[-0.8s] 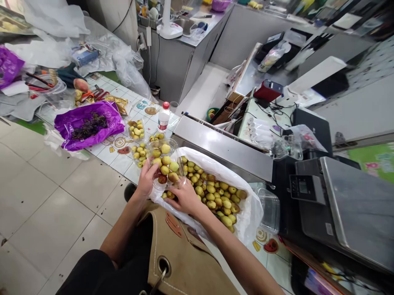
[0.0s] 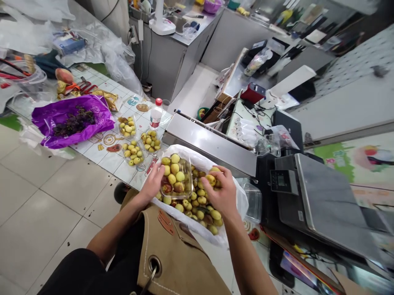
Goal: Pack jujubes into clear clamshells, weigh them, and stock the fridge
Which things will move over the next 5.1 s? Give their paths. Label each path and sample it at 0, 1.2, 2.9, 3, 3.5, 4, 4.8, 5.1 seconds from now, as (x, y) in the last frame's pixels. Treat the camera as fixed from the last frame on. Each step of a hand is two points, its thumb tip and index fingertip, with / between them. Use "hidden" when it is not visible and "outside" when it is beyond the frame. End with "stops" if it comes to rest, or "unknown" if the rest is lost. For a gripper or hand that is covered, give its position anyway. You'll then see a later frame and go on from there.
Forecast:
clear plastic clamshell: (175, 175) (321, 209) (204, 163) (188, 162) (100, 146) (111, 136) (114, 133) (114, 133)
clear plastic clamshell: hidden hidden hidden hidden hidden (253, 199) (257, 205) (265, 192)
left hand: (164, 166)/(164, 163) (190, 196)/(191, 195) (184, 167)/(182, 157) (176, 165)/(174, 155) (90, 148)/(95, 149) (108, 131)/(108, 136) (158, 154)/(154, 146) (189, 175)/(184, 159)
right hand: (202, 177)/(206, 177) (316, 220)/(325, 229) (207, 183)/(214, 178) (194, 181)/(200, 176) (173, 186)/(169, 184) (262, 215)/(258, 216) (271, 221)/(272, 222) (271, 206)/(272, 211)

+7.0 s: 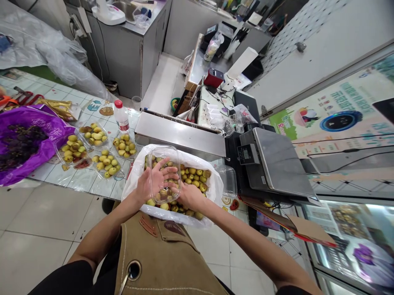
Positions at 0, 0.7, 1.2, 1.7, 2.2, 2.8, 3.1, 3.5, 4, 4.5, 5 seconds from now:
clear plastic clamshell: (164, 175) (165, 175) (168, 180) (170, 178) (165, 179) (166, 181) (166, 182) (166, 180) (160, 183) (150, 188) (171, 144)
handful of jujubes: (183, 195) (202, 177) (168, 190) (170, 181) (165, 184) (164, 185) (162, 186) (160, 188) (158, 194) (150, 199) (177, 157)
blemished jujube: hidden hidden hidden hidden hidden hidden hidden (177, 191) (190, 201) hidden hidden
left hand: (149, 167)/(170, 159) (153, 169)/(168, 158) (150, 167)/(171, 160) (154, 161)/(173, 162) (147, 167)/(170, 157) (146, 172)/(170, 159) (151, 176)/(169, 159) (148, 174)/(169, 159) (135, 179)/(157, 161) (123, 183)/(147, 168) (157, 134)/(178, 131)
right hand: (176, 197)/(172, 190) (188, 181)/(190, 171) (181, 177)/(174, 174) (181, 159)/(177, 162) (179, 176)/(173, 176) (171, 182)/(171, 180) (170, 182)/(171, 181) (167, 185)/(167, 179) (177, 205)/(178, 187) (186, 225)/(182, 216) (160, 194)/(164, 175)

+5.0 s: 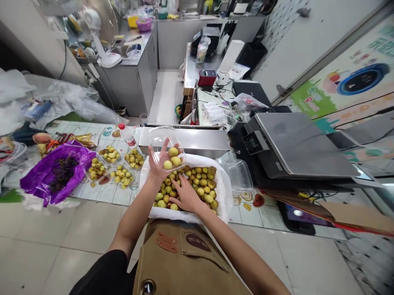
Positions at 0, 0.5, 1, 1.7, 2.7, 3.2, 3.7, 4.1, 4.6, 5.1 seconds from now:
clear plastic clamshell: (167, 149) (179, 156) (181, 155) (182, 158) (191, 165) (189, 165) (188, 163) (188, 163) (188, 163) (191, 165)
handful of jujubes: (172, 159) (182, 165) (183, 163) (184, 167) hidden hidden hidden hidden hidden hidden
handful of jujubes: hidden hidden hidden (179, 199) (193, 156) hidden hidden hidden hidden hidden
handful of jujubes: hidden hidden hidden hidden hidden hidden hidden hidden (194, 193) (206, 156)
left hand: (150, 144)/(170, 138) (167, 146)/(183, 144) (170, 144)/(186, 143) (169, 146)/(188, 146) (182, 157)/(193, 157) (179, 154)/(193, 153) (180, 156)/(196, 155) (180, 154)/(195, 154) (179, 154)/(195, 153) (181, 156)/(193, 157)
right hand: (170, 198)/(172, 180) (170, 199)/(166, 179) (172, 200)/(169, 192) (180, 209)/(173, 199) (189, 160)/(189, 153) (199, 192)/(198, 183) (192, 194)/(194, 189) (195, 195)/(195, 187) (191, 193)/(190, 188) (202, 154)/(200, 154)

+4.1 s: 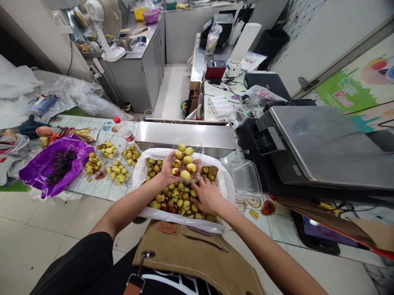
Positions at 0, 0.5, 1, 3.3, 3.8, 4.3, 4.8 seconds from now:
clear plastic clamshell: (186, 161) (186, 161) (190, 164) (342, 162) stops
handful of jujubes: hidden (191, 194) (203, 154) hidden hidden hidden hidden
single yellow-green jujube: hidden hidden hidden hidden (331, 177) (282, 171) hidden
left hand: (177, 151)/(193, 151) (176, 151)/(193, 151) (178, 153)/(191, 155) (191, 188)/(197, 184) (200, 187)/(202, 178) (197, 182)/(200, 175) (188, 176)/(192, 174)
right hand: (192, 197)/(194, 188) (188, 194)/(187, 189) (199, 151)/(197, 151) (339, 176)/(345, 177) (319, 178)/(339, 179) (273, 169)/(285, 164) (357, 182)/(367, 181)

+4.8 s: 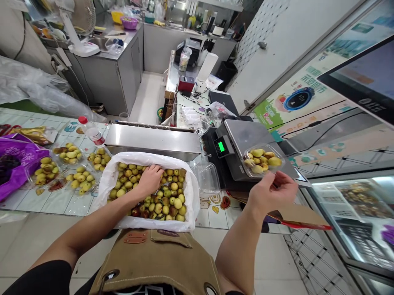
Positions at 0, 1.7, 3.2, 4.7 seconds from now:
clear plastic clamshell: (263, 161) (132, 131) stops
clear plastic clamshell: (207, 178) (207, 178) (216, 175) (176, 185)
left hand: (160, 177)/(164, 175) (159, 171)/(162, 168) (163, 179)/(164, 171) (137, 183)/(133, 170)
right hand: (269, 173)/(274, 173) (141, 139)/(145, 136) (220, 187)/(228, 194) (179, 196)/(185, 199)

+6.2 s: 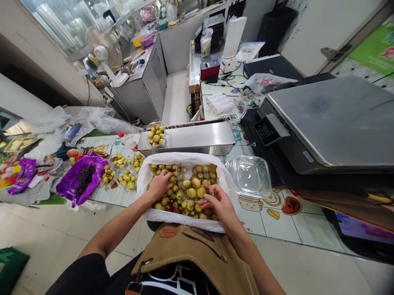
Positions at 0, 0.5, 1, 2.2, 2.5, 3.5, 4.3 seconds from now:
clear plastic clamshell: (195, 182) (195, 185) (195, 181) (194, 180) (193, 180) (209, 175) (330, 145)
handful of jujubes: (171, 180) (187, 168) hidden hidden hidden hidden hidden
left hand: (171, 184)/(173, 178) (190, 170)/(187, 164) (169, 183)/(167, 175) (176, 207)/(172, 199) (173, 204)/(171, 198) (171, 197)/(173, 190) (173, 203)/(173, 196)
right hand: (202, 192)/(212, 195) (198, 193)/(209, 194) (200, 193)/(208, 192) (200, 191)/(210, 193) (201, 191)/(210, 192) (221, 191)/(232, 192) (331, 163)/(342, 174)

